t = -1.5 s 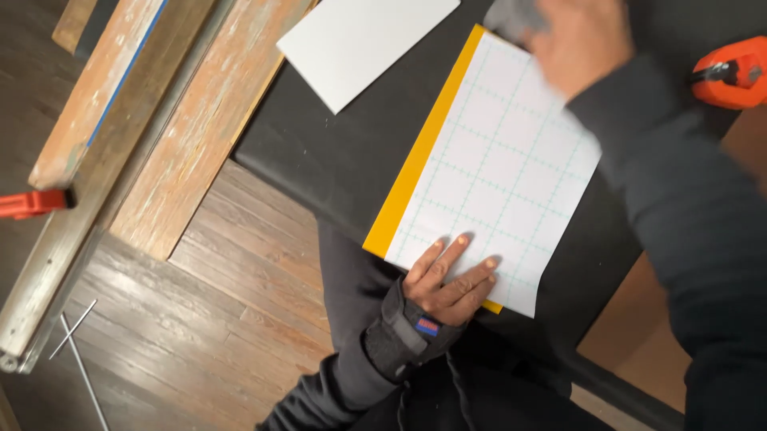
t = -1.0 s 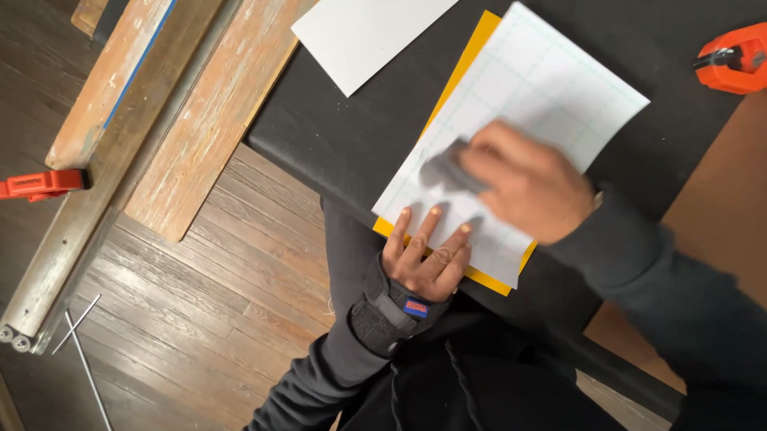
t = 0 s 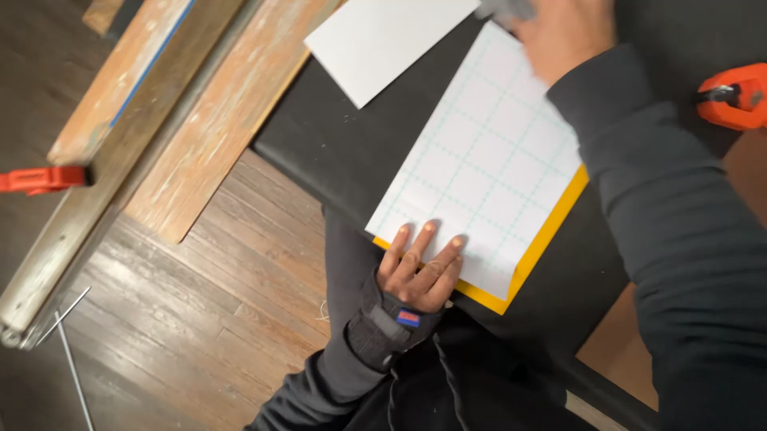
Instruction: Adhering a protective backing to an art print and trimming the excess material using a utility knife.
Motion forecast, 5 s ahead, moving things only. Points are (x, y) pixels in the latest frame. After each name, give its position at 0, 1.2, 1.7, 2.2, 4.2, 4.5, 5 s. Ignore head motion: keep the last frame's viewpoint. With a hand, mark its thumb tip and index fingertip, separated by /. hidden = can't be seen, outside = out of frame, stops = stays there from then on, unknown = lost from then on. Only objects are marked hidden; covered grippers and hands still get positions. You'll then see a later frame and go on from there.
yellow art print with white backing board: (546, 236) (546, 236) (546, 236) (546, 236) (630, 303) (605, 314) (605, 315)
white release paper with green grid: (485, 168) (485, 168) (485, 168) (486, 170) (387, 319) stops
small gray cloth: (506, 10) (549, 70) (525, 144) (649, 95) (648, 159) stops
left hand: (453, 259)/(453, 256) (454, 259)/(455, 255) (455, 264)/(460, 261) (424, 224)/(418, 232) (443, 314)/(459, 285) (416, 302)/(439, 281) (417, 309)/(434, 292)
right hand: (511, 23)/(515, 1) (564, 87)/(568, 69) (538, 154)/(538, 134) (702, 81)/(705, 85) outside/(766, 344) (764, 423)/(730, 396) (766, 414)/(736, 381)

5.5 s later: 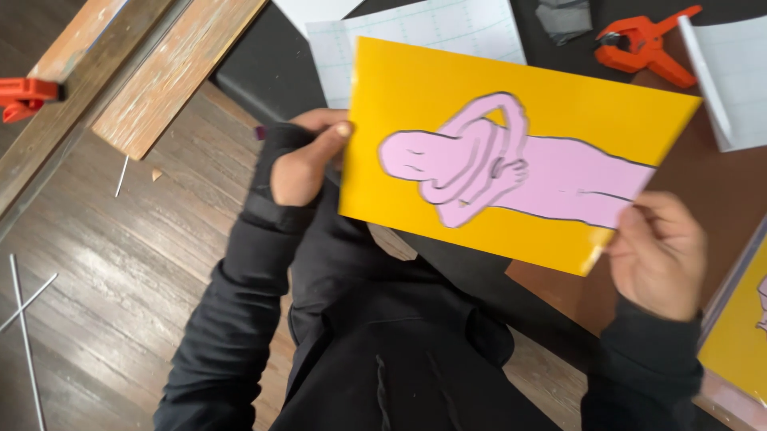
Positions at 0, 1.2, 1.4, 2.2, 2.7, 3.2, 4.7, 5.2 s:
yellow art print with white backing board: (503, 153) (452, 93) (460, 100) (493, 85) (505, 97) (512, 96) (486, 46) (500, 57)
left hand: (345, 126)/(361, 124) (301, 50)/(314, 54) (306, 52)/(320, 55) (312, 62)/(321, 62) (348, 109)/(340, 86) (368, 118)/(370, 105) (327, 44)/(329, 36) (343, 50)/(344, 44)
right hand: (632, 215)/(628, 208) (580, 127)/(574, 131) (580, 134)/(577, 139) (624, 121)/(614, 129) (627, 135)/(640, 120) (628, 139)/(637, 124) (602, 107)/(615, 88) (615, 108)/(625, 91)

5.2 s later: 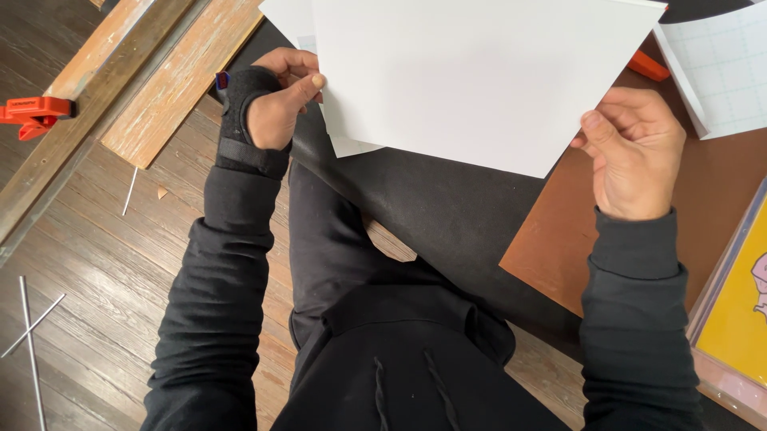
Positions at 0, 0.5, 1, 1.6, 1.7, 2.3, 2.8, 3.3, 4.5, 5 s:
yellow art print with white backing board: (467, 72) (530, 70) (414, 76) (421, 99) (432, 98) (469, 142) (479, 163) (457, 138) (460, 165) (567, 195)
white release paper with green grid: (350, 146) (350, 146) (394, 99) (462, 24) (476, 9) (476, 74) (484, 150) (592, 88) hidden hidden
left hand: (317, 76)/(318, 70) (335, 42)/(340, 46) (301, 106)/(301, 97) (315, 128)/(284, 94) (315, 130)/(294, 93) (340, 150)/(301, 76) (347, 175)/(335, 110) (334, 143)/(328, 136) (352, 120)/(347, 77) unknown
right hand: (590, 112)/(599, 94) (705, 87)/(672, 63) (531, 54)/(535, 33) (513, 95)/(511, 78) (526, 104)/(525, 83) (558, 159)/(568, 140) (557, 171)/(567, 163) (552, 167)/(567, 152) (548, 231)/(543, 223) (548, 300)/(533, 285)

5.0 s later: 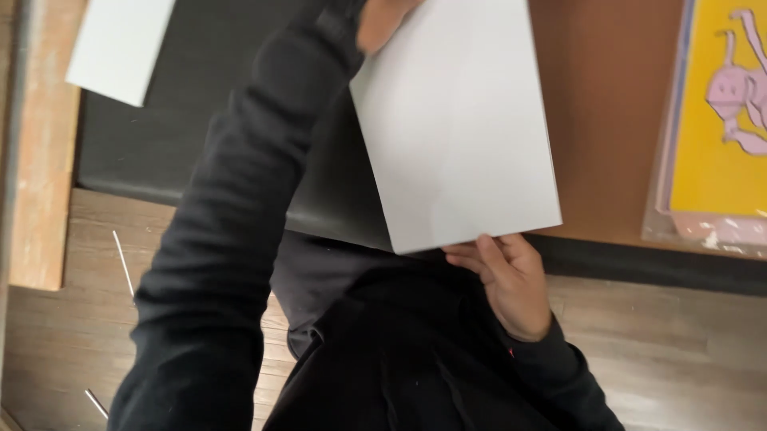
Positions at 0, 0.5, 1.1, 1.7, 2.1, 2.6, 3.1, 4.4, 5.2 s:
yellow art print with white backing board: (461, 120) (522, 127) (525, 129) (536, 132) (536, 131) (509, 129) stops
right hand: (486, 235)/(469, 225) (529, 247)/(499, 235) (566, 222)/(593, 190) (570, 224)/(584, 202) (570, 223)/(584, 202) (587, 241)/(603, 223) (589, 259)/(603, 246) (584, 266)/(600, 254) (565, 261)/(584, 251)

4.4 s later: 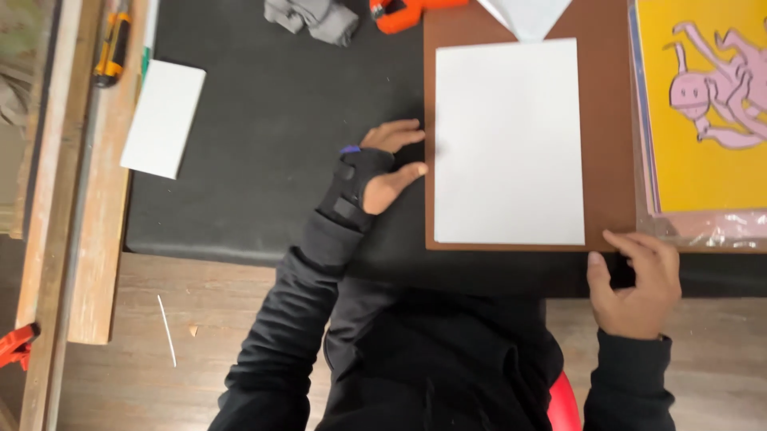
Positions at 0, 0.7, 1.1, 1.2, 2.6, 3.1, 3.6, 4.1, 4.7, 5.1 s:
yellow and black utility knife: (113, 46) (74, 1) hidden hidden outside outside (727, 53) (708, 50) (712, 54) (715, 60)
left hand: (420, 168)/(418, 133) (95, 60)/(79, 37) unknown
right hand: (595, 255)/(606, 239) (574, 254)/(590, 240) (565, 251)/(584, 232) (585, 250)/(598, 236) (702, 179)/(760, 137) (623, 125)/(652, 72) (611, 114)/(639, 61) (606, 112)/(633, 64) (605, 117)/(634, 69) (607, 125)/(634, 75)

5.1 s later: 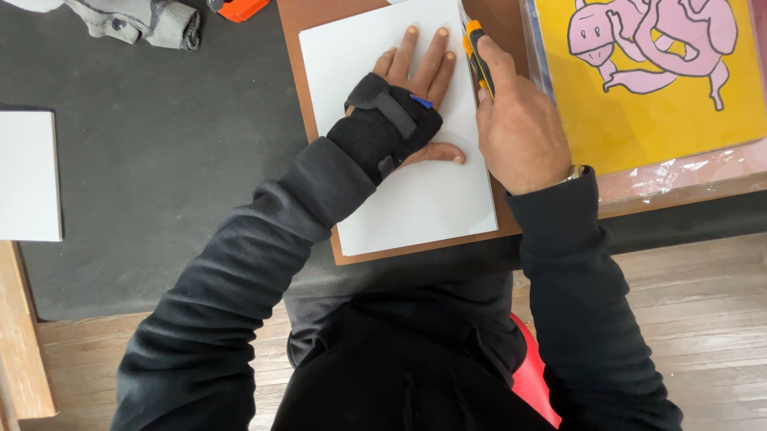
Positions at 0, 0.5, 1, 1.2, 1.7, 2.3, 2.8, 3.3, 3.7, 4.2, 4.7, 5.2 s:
yellow and black utility knife: (478, 57) (482, 73) (488, 106) (492, 119) (499, 148) (513, 200) (519, 237) (521, 256) (524, 256) (525, 268) (527, 281) (527, 286)
left hand: (464, 168)/(443, 51) (464, 165)/(444, 50) (464, 165)/(447, 51) (463, 163)/(445, 51) (465, 165)/(452, 50) (466, 162)/(452, 47) (464, 160)/(451, 45) (463, 158)/(459, 89) (487, 202)/(460, 87) stops
right hand: (481, 97)/(491, 36) (485, 112)/(496, 53) (492, 148)/(504, 88) (494, 160)/(507, 102) (503, 189)/(513, 134) (515, 242)/(525, 188) (521, 283)/(531, 231) (522, 304)/(533, 252) (524, 303)/(537, 252) (527, 316)/(539, 266) (529, 332)/(543, 280) (530, 340)/(543, 283)

